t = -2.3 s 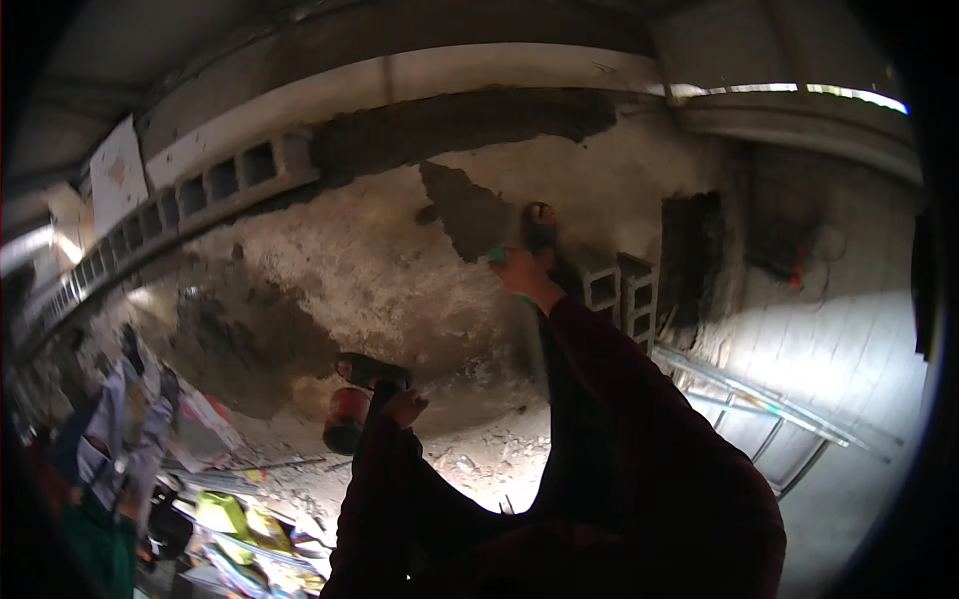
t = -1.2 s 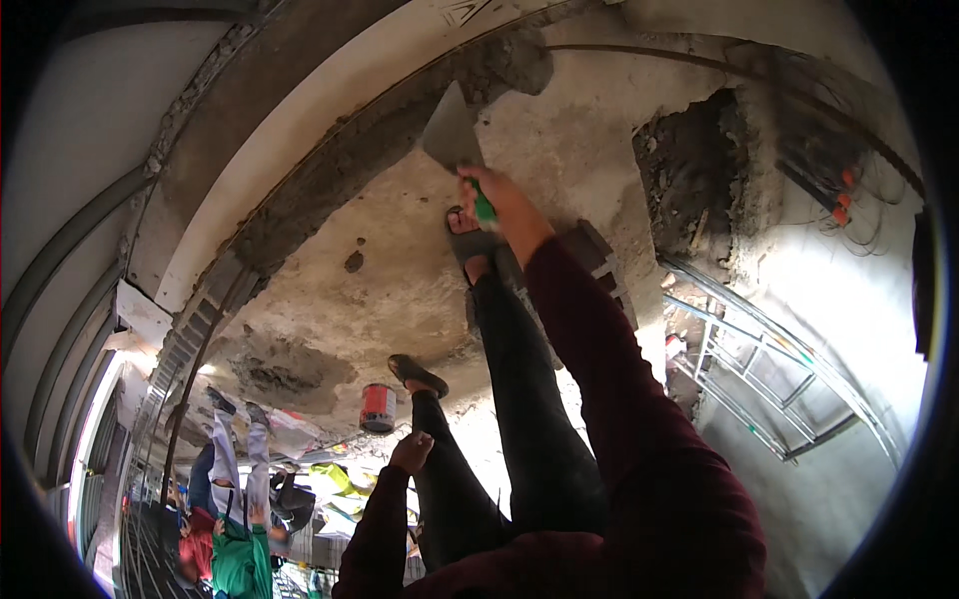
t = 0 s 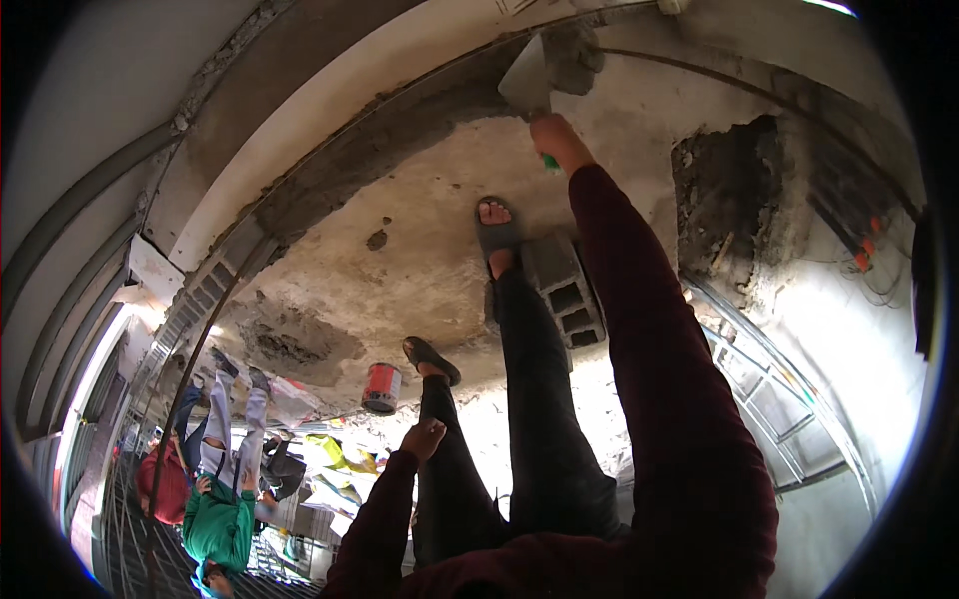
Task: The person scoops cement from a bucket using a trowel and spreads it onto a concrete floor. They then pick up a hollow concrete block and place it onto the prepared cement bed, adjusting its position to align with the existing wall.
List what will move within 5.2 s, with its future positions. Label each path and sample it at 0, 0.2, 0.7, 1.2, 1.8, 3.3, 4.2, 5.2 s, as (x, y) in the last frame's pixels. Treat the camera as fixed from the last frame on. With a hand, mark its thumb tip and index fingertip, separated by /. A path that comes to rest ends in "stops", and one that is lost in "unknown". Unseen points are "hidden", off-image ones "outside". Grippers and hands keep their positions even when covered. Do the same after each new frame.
trowel with green handle: (530, 93) (532, 108) (458, 216) (458, 343) hidden (246, 324) (245, 329) (222, 319)
left hand: (444, 428)/(439, 430) (448, 430)/(444, 432) (457, 443)/(452, 437) (427, 477)/(421, 460) (431, 469)/(437, 460) (341, 437)/(346, 428) (335, 432)/(342, 427) (333, 427)/(343, 424)
right hand: (530, 138)/(537, 133) (536, 140)/(540, 145) (468, 240)/(482, 248) (466, 355)/(488, 357) (443, 389)/(452, 375) (249, 325)/(245, 316) (246, 330)/(241, 324) (218, 315)/(214, 311)

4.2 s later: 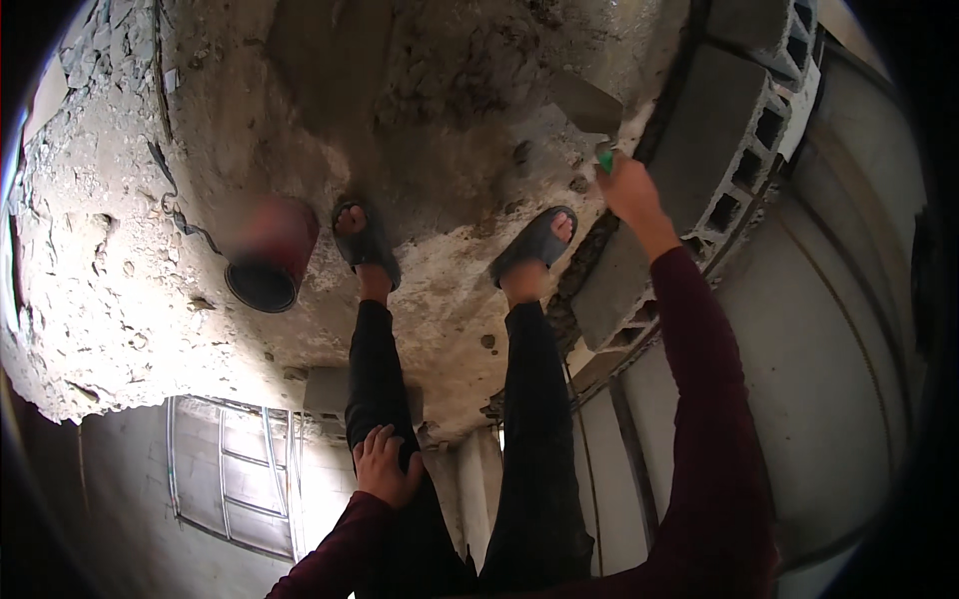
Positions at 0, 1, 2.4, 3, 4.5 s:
trowel with green handle: (596, 120) (651, 69) (659, 32) (493, 122) (523, 198)
left hand: (416, 458)/(401, 442) (428, 455)/(411, 445) (431, 454)/(415, 446) (426, 455)/(410, 447) (394, 394)/(345, 364)
right hand: (598, 166)/(611, 163) (663, 119)/(671, 113) (654, 69)/(663, 75) (513, 162)/(525, 155) (502, 246)/(504, 252)

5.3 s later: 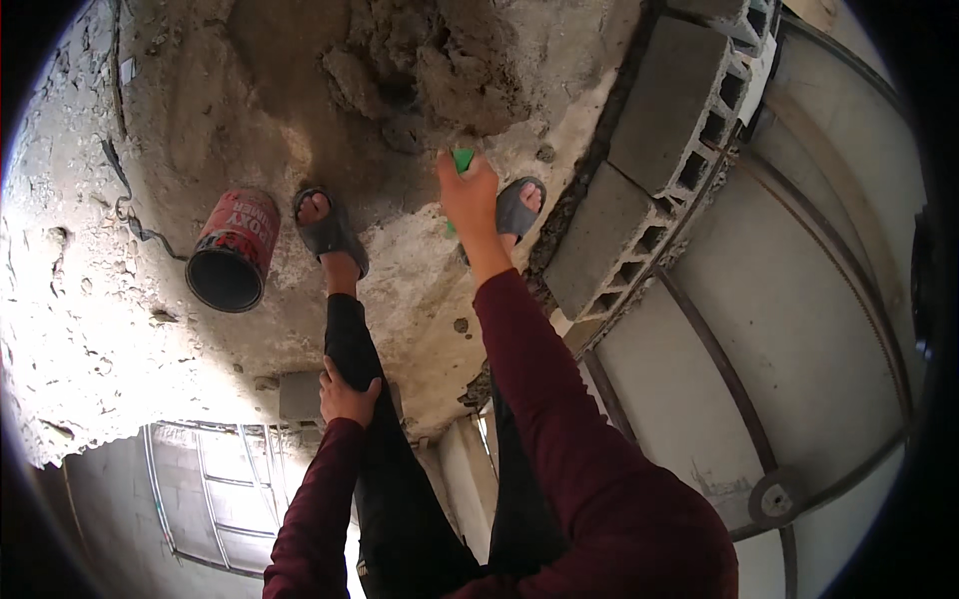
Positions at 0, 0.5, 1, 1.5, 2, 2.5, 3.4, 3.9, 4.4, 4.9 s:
trowel with green handle: (462, 120) (538, 106) (465, 71) (552, 35) outside outside outside (556, 31) outside outside
right hand: (443, 154)/(453, 168) (535, 150)/(550, 138) (503, 105)/(520, 99) (560, 84)/(574, 81) (595, 38)/(609, 40) (573, 29)/(594, 37) outside (600, 68)/(608, 59) (574, 13)/(578, 0) outside

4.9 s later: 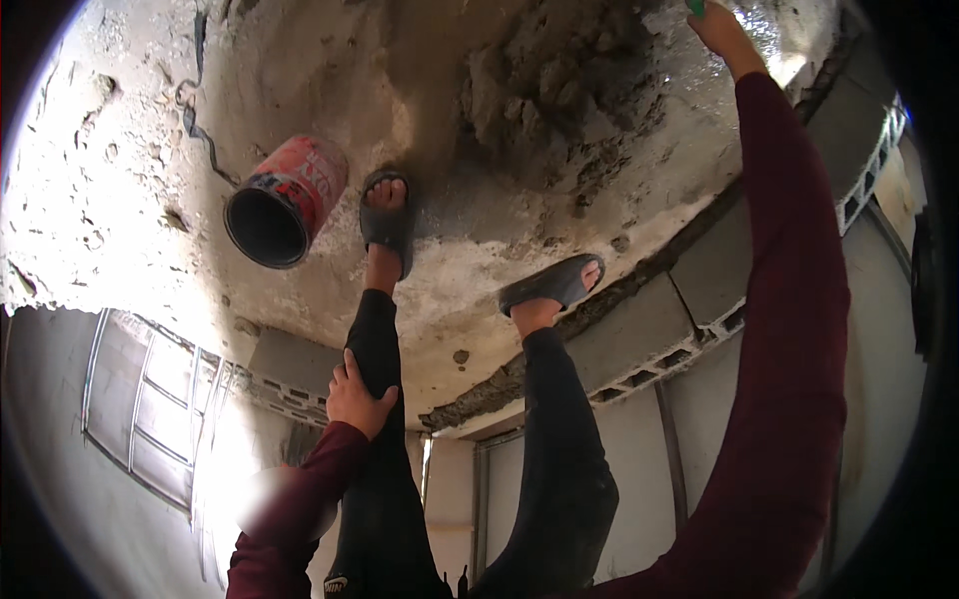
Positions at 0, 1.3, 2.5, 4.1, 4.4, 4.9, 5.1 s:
trowel with green handle: (694, 4) outside (452, 243) (557, 257) (608, 228) (589, 199) (550, 225)
left hand: (392, 392)/(342, 352) (387, 388)/(342, 348) (380, 386)/(336, 349) (362, 382)/(324, 338) stops
right hand: (691, 24)/(700, 23) (372, 10)/(371, 22) (463, 284)/(480, 283) (541, 307)/(541, 316) (574, 247)/(572, 252) (555, 229)/(559, 237) (502, 264)/(511, 261)

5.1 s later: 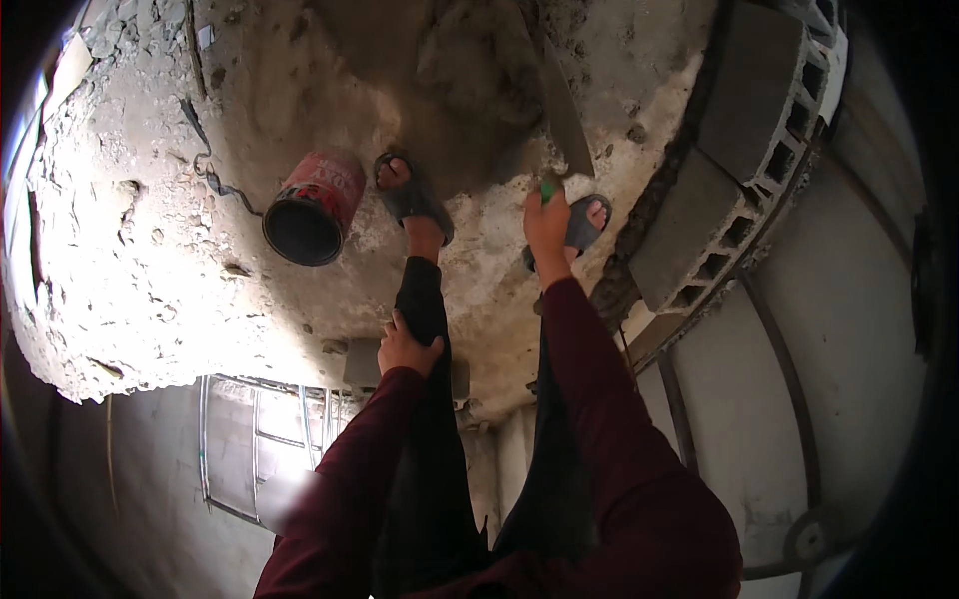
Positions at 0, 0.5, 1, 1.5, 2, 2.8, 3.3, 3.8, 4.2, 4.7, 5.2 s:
trowel with green handle: (566, 138) (548, 90) (567, 91) (549, 182) (574, 84) (468, 27) (584, 75) (587, 100) (572, 148) (592, 128) (648, 10)
right hand: (536, 189)/(546, 186) (535, 118)/(539, 131) (554, 155)/(568, 151) (580, 204)/(593, 188) (590, 122)/(604, 134) (472, 43)/(466, 63) (600, 112)/(599, 128) (622, 98)/(657, 130) (604, 161)/(627, 182) (618, 151)/(641, 171) (641, 53)/(654, 60)

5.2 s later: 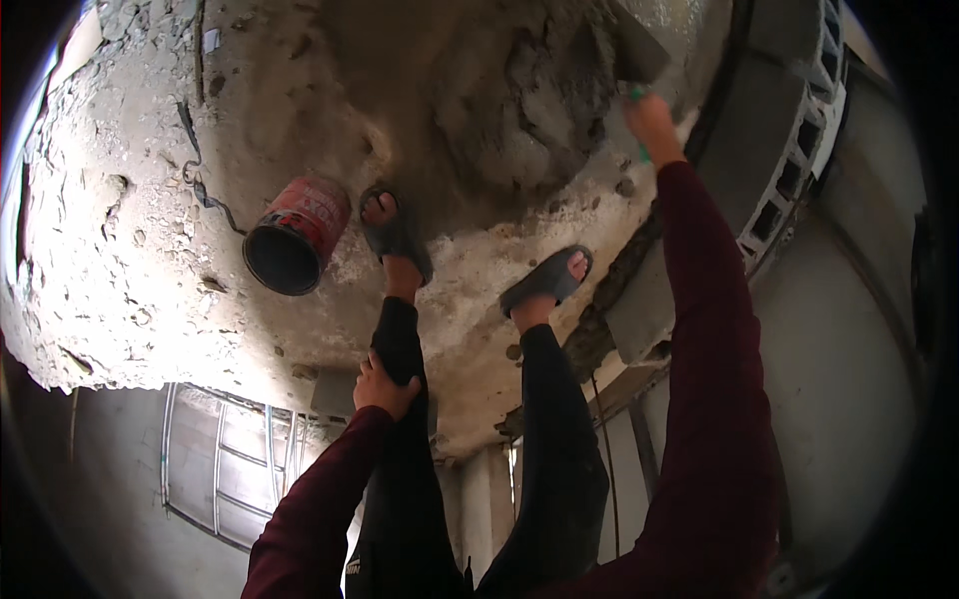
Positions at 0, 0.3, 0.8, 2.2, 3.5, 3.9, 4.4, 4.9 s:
trowel with green handle: (637, 60) (620, 141) (621, 158) (497, 195) (543, 205) (506, 197) (565, 175) (558, 169)
right hand: (625, 104)/(638, 112) (623, 189)/(637, 189) (578, 182)/(583, 196) (507, 231)/(514, 243) (506, 242)/(516, 246) (501, 232)/(505, 240) (532, 203)/(540, 211) (537, 197)/(524, 210)

